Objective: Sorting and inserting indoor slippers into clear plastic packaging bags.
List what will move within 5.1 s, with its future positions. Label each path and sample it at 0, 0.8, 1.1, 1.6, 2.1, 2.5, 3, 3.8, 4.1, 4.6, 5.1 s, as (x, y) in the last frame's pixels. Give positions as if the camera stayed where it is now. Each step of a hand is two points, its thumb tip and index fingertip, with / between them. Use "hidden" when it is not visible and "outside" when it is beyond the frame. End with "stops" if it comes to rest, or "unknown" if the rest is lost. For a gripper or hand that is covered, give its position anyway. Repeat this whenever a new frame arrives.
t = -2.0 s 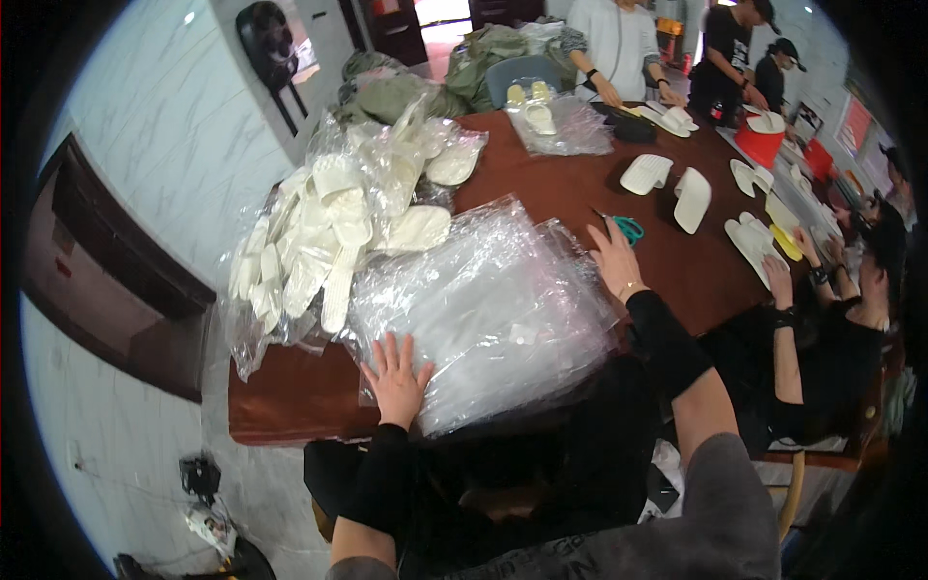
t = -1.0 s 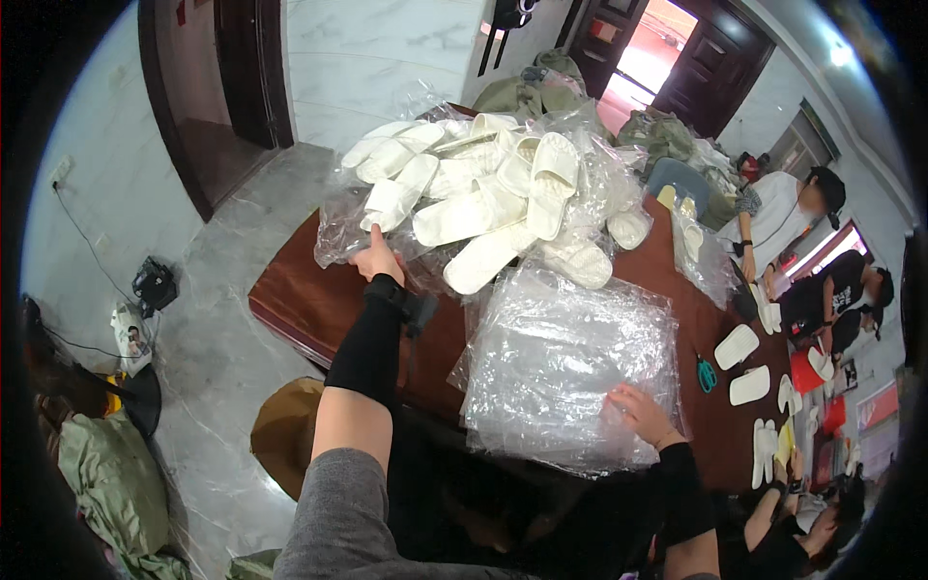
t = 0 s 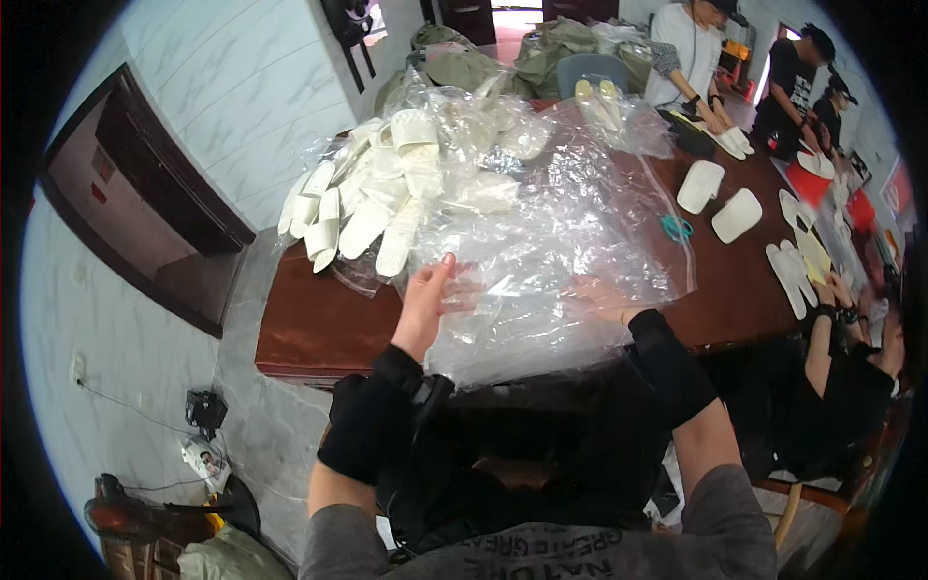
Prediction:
empty clear plastic bag: (566, 225) (541, 208) (535, 277) (530, 283) (526, 290) stops
pair of white slippers: (323, 229) (323, 229) (323, 229) (323, 229) (323, 229) (324, 222) (321, 227) (665, 173) (632, 167) stops
pair of white slippers: (416, 152) (416, 152) (416, 152) (416, 152) (416, 152) (416, 152) (416, 152) (416, 152) (416, 152) (416, 152) (457, 152)
clear plastic bag: hidden hidden hidden hidden hidden hidden hidden hidden (452, 131) (452, 131) (432, 144)
left hand: (445, 259)/(454, 268) (397, 246)/(405, 225) (420, 308)/(457, 293) (474, 322)/(466, 282) (447, 302)/(439, 279) (330, 243)/(321, 224) (330, 208)/(329, 210) (585, 81)/(578, 73) (443, 151)/(423, 119) (426, 162)/(415, 138) (396, 116)/(387, 119)
right hand: (579, 303)/(564, 291) (654, 213)/(647, 208) (645, 253)/(635, 249) (556, 306)/(549, 269) (539, 312)/(533, 280) (538, 310)/(532, 278) (540, 307)/(537, 276) stops

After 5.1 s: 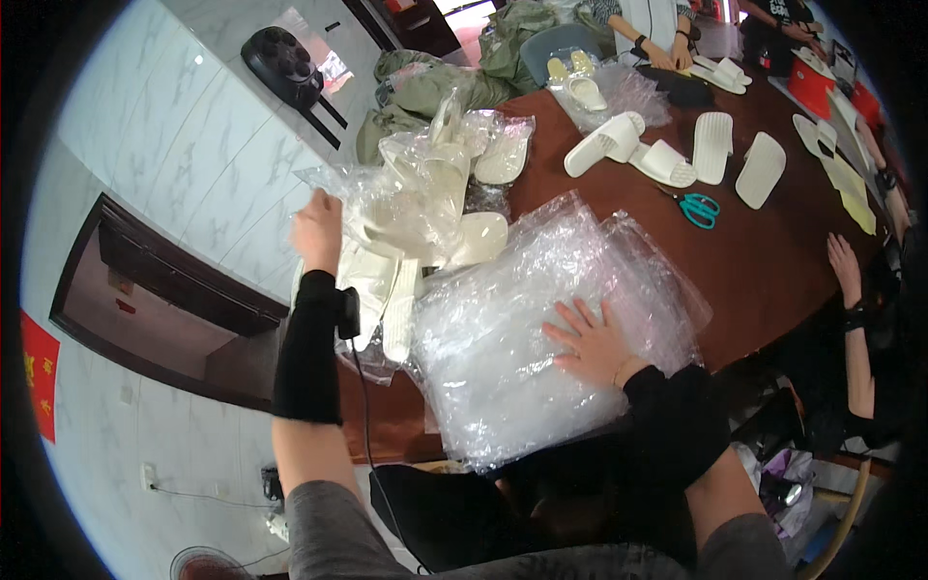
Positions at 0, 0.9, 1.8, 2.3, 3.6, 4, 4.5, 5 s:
pair of white slippers: (415, 215) (548, 374) (578, 343) (587, 334) (592, 302) (599, 318) (579, 307) (581, 321)
clear plastic bag: (392, 207) (542, 364) (547, 347) (562, 356) (548, 354) (544, 366) (526, 371) (539, 362)
left hand: (333, 201)/(327, 207) (461, 372)/(465, 369) (450, 369)/(467, 370) (450, 376)/(463, 375) (446, 371)/(467, 369) (418, 362)/(447, 350) (414, 383)/(405, 380) (441, 368)/(443, 373)
right hand: (558, 358)/(548, 322) (588, 302)/(558, 308) (599, 281)/(593, 257) (653, 371)/(657, 343) (613, 382)/(616, 358) (627, 399)/(621, 370) (609, 381)/(599, 357) (606, 376)/(594, 357)

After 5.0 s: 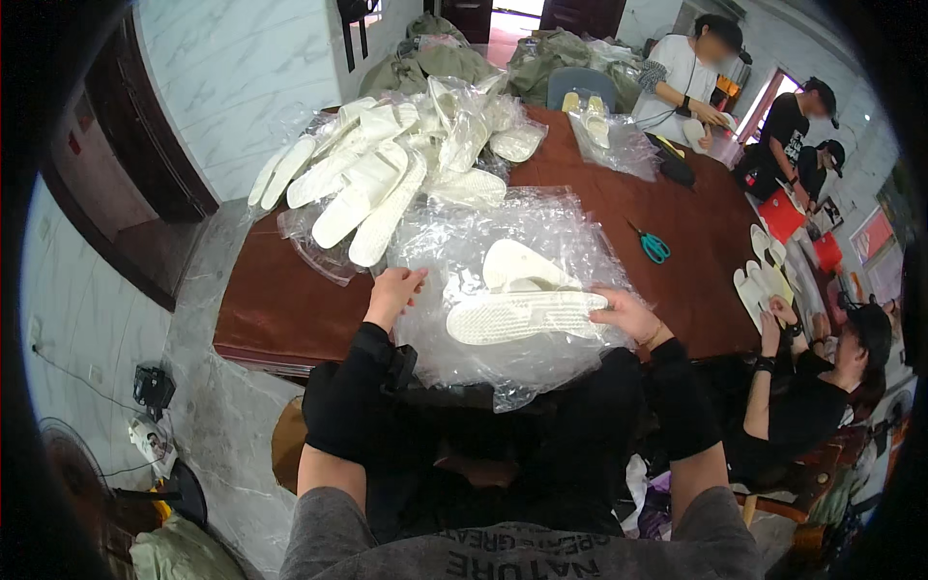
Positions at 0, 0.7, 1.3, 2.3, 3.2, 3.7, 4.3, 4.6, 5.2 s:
pair of white slippers: (528, 299) (511, 319) (499, 306) (530, 280) (574, 254) (708, 218) (674, 215) stops
clear plastic bag: (508, 304) (488, 289) (491, 293) (501, 296) stops
pair of white slippers: (373, 200) (373, 200) (373, 200) (373, 200) (373, 200) (373, 200) (373, 200) (355, 216) (463, 193)
clear plastic bag: (355, 217) (355, 217) (355, 217) (355, 217) (355, 217) (355, 217) (355, 217) (342, 225) (451, 170)
left hand: (424, 278)/(419, 285) (388, 230)/(392, 231) (402, 313)/(404, 315) (443, 301)/(425, 272) (447, 303)/(426, 276) (444, 303)/(422, 277) (439, 301)/(415, 276) unknown
right hand: (584, 316)/(574, 302) (550, 307)/(542, 296) (553, 305)/(544, 296) (586, 293)/(584, 286) (599, 283)/(611, 279) (646, 190)/(655, 167) (364, 194)/(369, 160) (358, 168)/(361, 163) (434, 86)/(428, 84)

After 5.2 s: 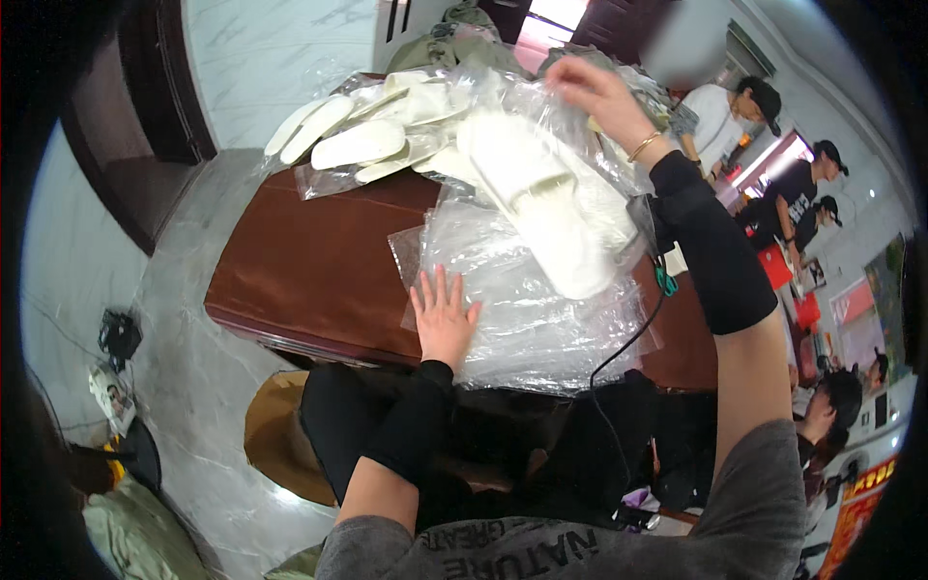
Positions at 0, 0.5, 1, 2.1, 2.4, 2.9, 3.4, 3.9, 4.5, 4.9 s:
pair of white slippers: (548, 200) (548, 271) (540, 271) (543, 325) (541, 321) (535, 352) (525, 294) (522, 298) (522, 303) (561, 321)
clear plastic bag: (554, 177) (553, 276) (546, 279) (544, 332) (542, 325) (539, 352) (523, 301) (524, 308) (526, 308) (539, 304)
right hand: (560, 88)/(552, 83) (645, 258)/(639, 258) (602, 302)/(599, 283) (573, 318)/(577, 300) (571, 309)/(578, 282) (561, 348)/(549, 334) (533, 302)/(525, 289) (521, 293)/(525, 296) (520, 303)/(521, 300) (573, 319)/(570, 314)

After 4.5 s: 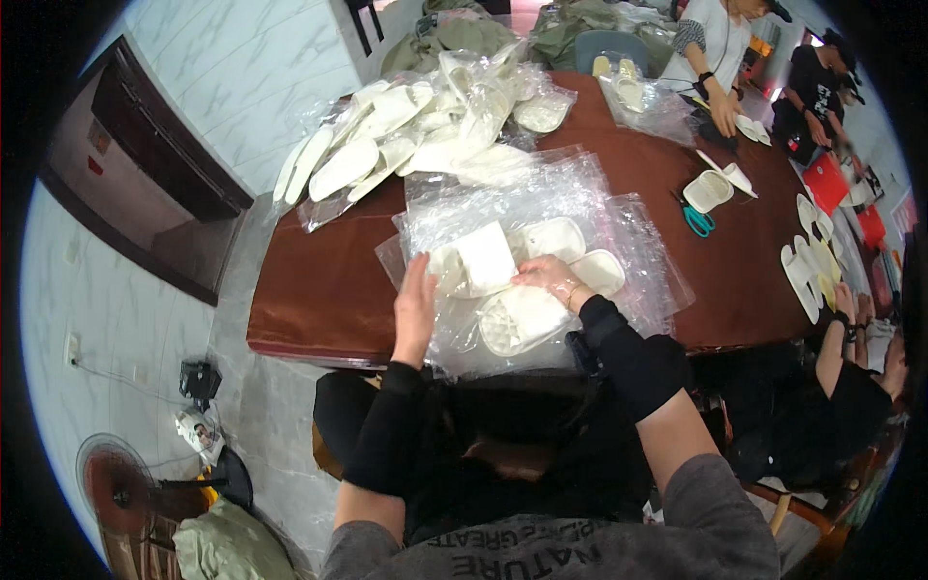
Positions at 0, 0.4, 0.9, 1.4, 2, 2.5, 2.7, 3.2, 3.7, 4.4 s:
pair of white slippers: (522, 280) (570, 291) (609, 219) (638, 236) (730, 206) stops
clear plastic bag: (515, 287) (531, 279) (518, 267) (518, 267) (518, 267) (518, 267) (518, 267) hidden hidden hidden
pair of white slippers: (478, 104) (478, 104) (478, 104) (478, 104) (469, 91) (515, 105) (528, 122) (475, 242) (492, 276) (498, 272)
clear plastic bag: hidden (466, 108) (466, 108) (466, 108) (473, 91) (518, 69) (527, 69) (521, 254) (528, 285) (531, 282)
left hand: (431, 289)/(424, 262) (461, 287)/(440, 257) (455, 289)/(432, 262) (456, 286)/(434, 259) stops
right hand: (511, 282)/(518, 278) (575, 287)/(577, 282) (613, 214)/(613, 214) (635, 216)/(636, 215) (474, 95)/(474, 79) outside outside (675, 240)/(674, 246) (599, 270)/(601, 291) (604, 267)/(591, 265)

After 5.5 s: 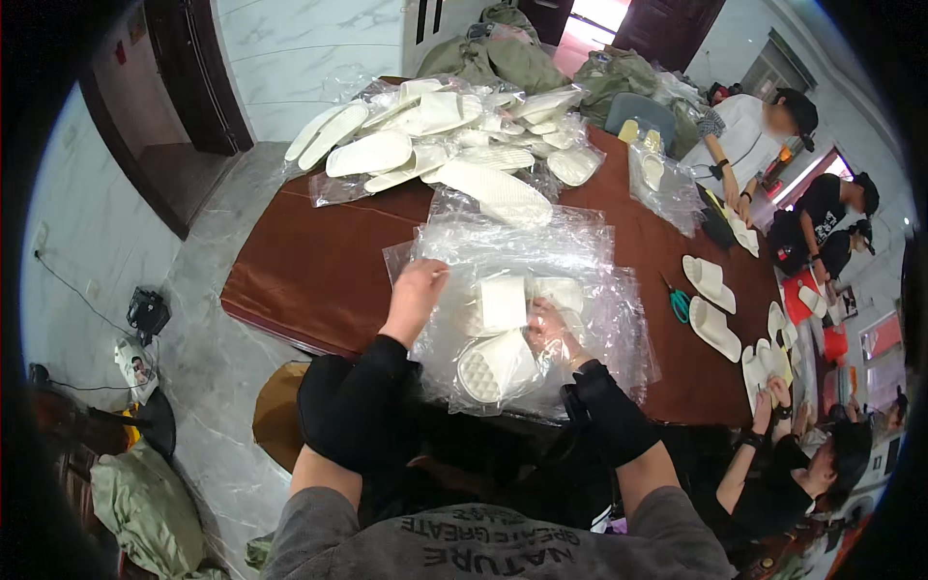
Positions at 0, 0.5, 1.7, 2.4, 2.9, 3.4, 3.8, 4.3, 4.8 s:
pair of white slippers: (515, 333) (527, 324) (541, 318) (666, 310) (527, 318) (727, 284) (705, 253) (705, 253) hidden
clear plastic bag: (508, 331) (511, 325) (501, 318) (525, 312) stops
bagged pair of white slippers: (493, 193) (493, 193) (493, 193) (493, 193) (493, 193) (493, 193) (487, 193) (527, 184) (626, 215)
left hand: (447, 281)/(445, 268) (435, 245)/(438, 246) (444, 234)/(441, 222) (461, 310)/(465, 277) (470, 303)/(460, 271) (489, 310)/(487, 274) (458, 304)/(449, 269) stops
right hand: (522, 329)/(513, 320) (535, 329)/(534, 320) (535, 315)/(534, 304) (651, 296)/(660, 301) (494, 311)/(502, 302) (740, 283)/(744, 285) (532, 172)/(537, 171) (581, 151)/(583, 150) (570, 178)/(565, 157)

